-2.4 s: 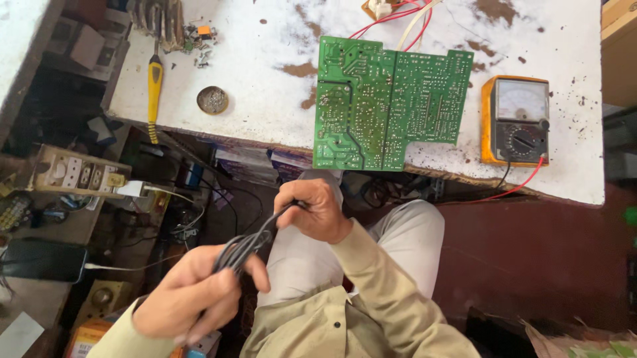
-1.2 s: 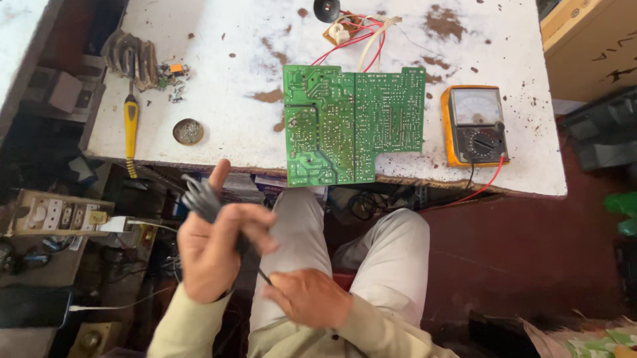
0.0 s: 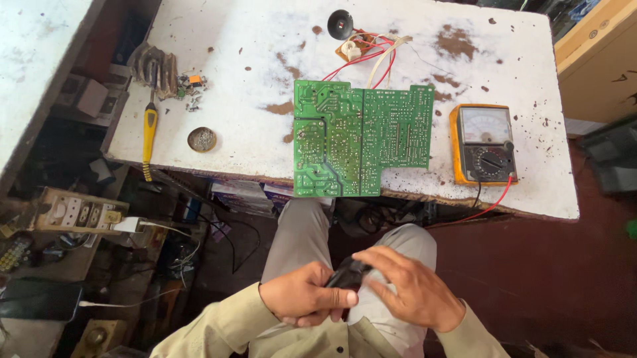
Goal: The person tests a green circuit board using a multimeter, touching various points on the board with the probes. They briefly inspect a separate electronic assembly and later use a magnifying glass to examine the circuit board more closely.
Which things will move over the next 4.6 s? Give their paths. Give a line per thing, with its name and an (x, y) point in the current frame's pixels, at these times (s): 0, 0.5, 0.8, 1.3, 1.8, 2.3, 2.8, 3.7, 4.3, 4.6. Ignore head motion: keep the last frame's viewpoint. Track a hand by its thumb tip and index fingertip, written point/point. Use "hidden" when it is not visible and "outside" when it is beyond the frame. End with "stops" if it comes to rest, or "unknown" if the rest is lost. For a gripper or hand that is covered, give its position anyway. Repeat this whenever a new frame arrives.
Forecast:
coiled black cable: (345, 276) (362, 315) (359, 305) (364, 309) (365, 296) (382, 259) (408, 275) outside hidden hidden
left hand: (353, 297)/(333, 319) (347, 355)/(327, 348) (342, 355)/(321, 345) (361, 333)/(355, 317) (361, 284)/(370, 255) (379, 260)/(377, 242) (399, 271)/(386, 260) (475, 316)/(474, 294) (369, 247)/(368, 254) (348, 258)/(342, 253)
right hand: (371, 279)/(360, 259) (347, 275)/(342, 268) (359, 272)/(354, 264) (367, 285)/(362, 282) (376, 279)/(353, 293) (388, 275)/(390, 246) (433, 295)/(447, 285) outside outside (489, 282)/(488, 278)

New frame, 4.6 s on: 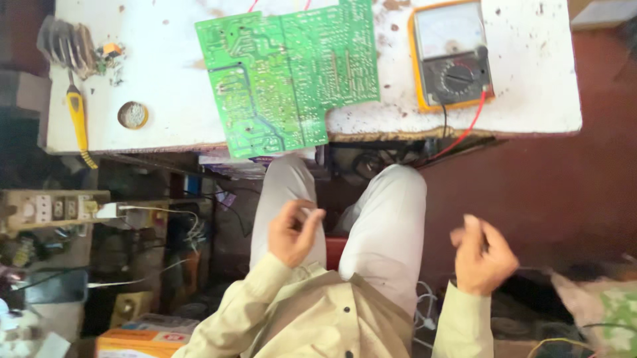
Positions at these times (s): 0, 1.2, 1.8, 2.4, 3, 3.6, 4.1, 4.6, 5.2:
yellow analog multimeter: (450, 55) (450, 58) (414, 76) stops
flat dark metal strip: hidden hidden (475, 50) (475, 50) (525, 124) hidden hidden hidden hidden
left hand: (317, 213)/(311, 210) (244, 167)/(228, 139) (237, 188)/(228, 169) (318, 215)/(326, 205) (282, 230)/(288, 217) (276, 238)/(282, 216) (293, 234)/(300, 216) (318, 240)/(326, 230) (362, 213)/(348, 212)
right hand: (471, 218)/(472, 214) (452, 74)/(483, 86) (395, 123)/(424, 122) (471, 88)/(478, 98) (534, 142)/(513, 164) (267, 126)/(267, 114) (385, 156)/(391, 151) (383, 145)/(399, 140) (359, 247)/(361, 246)

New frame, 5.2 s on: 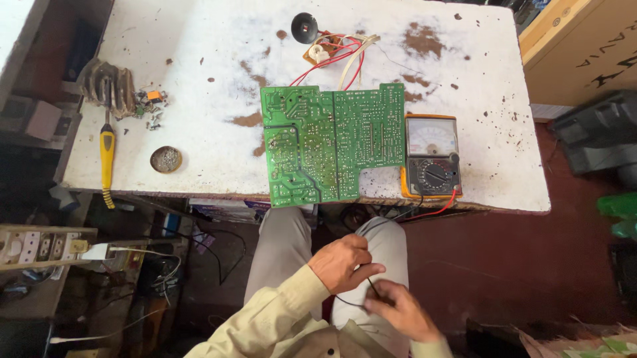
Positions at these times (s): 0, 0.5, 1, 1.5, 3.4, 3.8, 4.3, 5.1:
black multimeter probe: (366, 273) (363, 261) (313, 244) (255, 225) hidden hidden (266, 215) (255, 195)
red multimeter probe: hidden hidden hidden hidden hidden (439, 228) (452, 229) (405, 110)
left hand: (379, 271)/(364, 268) (385, 260)/(371, 262) (377, 272)/(382, 254) (270, 218)/(267, 212) (289, 207)/(289, 201) (320, 256)/(323, 245) (278, 213)/(280, 200) (266, 192)/(261, 178)
right hand: (366, 303)/(366, 302) (479, 286)/(486, 283) (391, 269)/(405, 257) (425, 218)/(463, 202) (420, 210)/(428, 206) (434, 206)/(439, 204) (454, 235)/(454, 232) (390, 115)/(397, 101)

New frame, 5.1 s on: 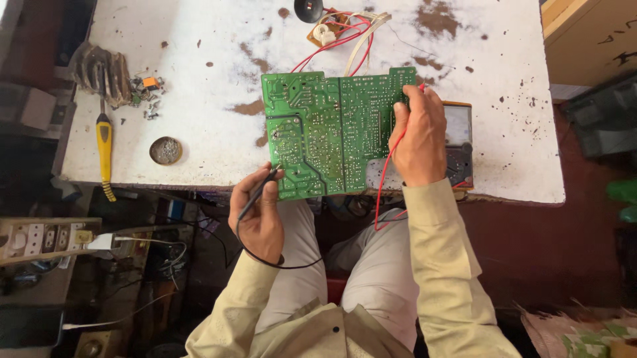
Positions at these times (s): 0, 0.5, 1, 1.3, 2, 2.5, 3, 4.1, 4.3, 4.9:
black multimeter probe: (259, 189) (265, 196) (332, 168) (335, 165) stops
red multimeter probe: (417, 97) (427, 146) (400, 160) (388, 162) (377, 136) stops
left hand: (271, 186)/(265, 171) (279, 186)/(269, 171) (341, 160)/(339, 145) (344, 155)/(340, 140) stops
right hand: (401, 103)/(409, 88) (412, 144)/(412, 127) (398, 162)/(398, 150) (391, 164)/(390, 153) (368, 131)/(367, 124) stops

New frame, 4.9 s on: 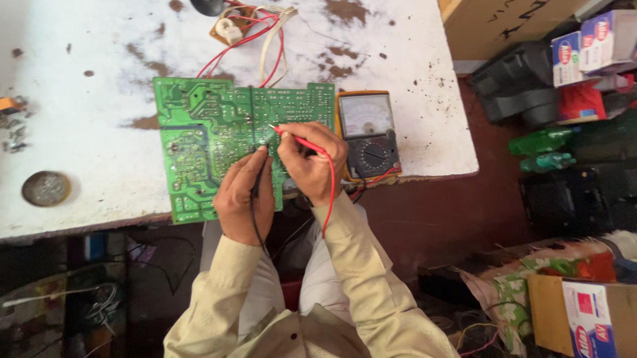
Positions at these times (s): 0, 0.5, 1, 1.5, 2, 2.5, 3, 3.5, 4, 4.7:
green circuit board: (246, 144) (246, 144) (246, 144) (246, 144) (246, 144) (246, 144) (246, 144) (246, 144) (232, 163) (214, 160)
black multimeter probe: (260, 172) (259, 157) (258, 158) (257, 155) (257, 155) (257, 154) (257, 154) (254, 167) (153, 207) (242, 183)
red multimeter probe: (298, 139) (311, 127) (298, 133) (294, 133) (295, 134) (295, 134) (293, 135) (333, 112) (321, 135) (316, 170)
left hand: (268, 160)/(264, 147) (266, 145)/(260, 130) (267, 145)/(260, 131) (266, 143)/(261, 130) (265, 142)/(260, 131) (265, 141)/(261, 130) (264, 141)/(259, 132) (261, 159)/(255, 145) (169, 189)/(154, 181) (257, 172)/(250, 160)
right hand: (288, 133)/(285, 125) (305, 120)/(301, 110) (287, 125)/(284, 117) (285, 126)/(282, 117) (284, 127)/(282, 118) (284, 127)/(282, 118) (283, 128)/(282, 118) (316, 99)/(313, 84) (305, 134)/(312, 114) (305, 166)/(305, 153)

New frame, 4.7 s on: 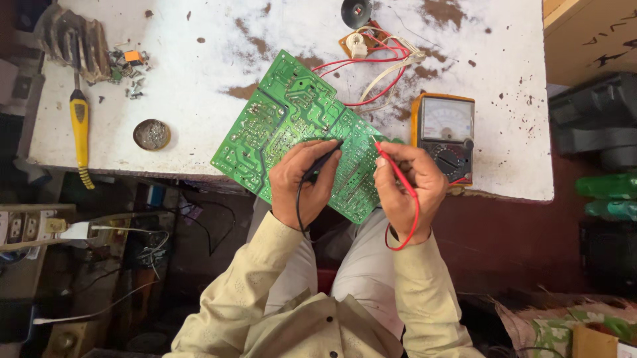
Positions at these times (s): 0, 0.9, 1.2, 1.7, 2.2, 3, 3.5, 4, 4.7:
red multimeter probe: (392, 164) (377, 157) stops
right hand: (382, 158)/(384, 146) (366, 149)/(367, 142) stops

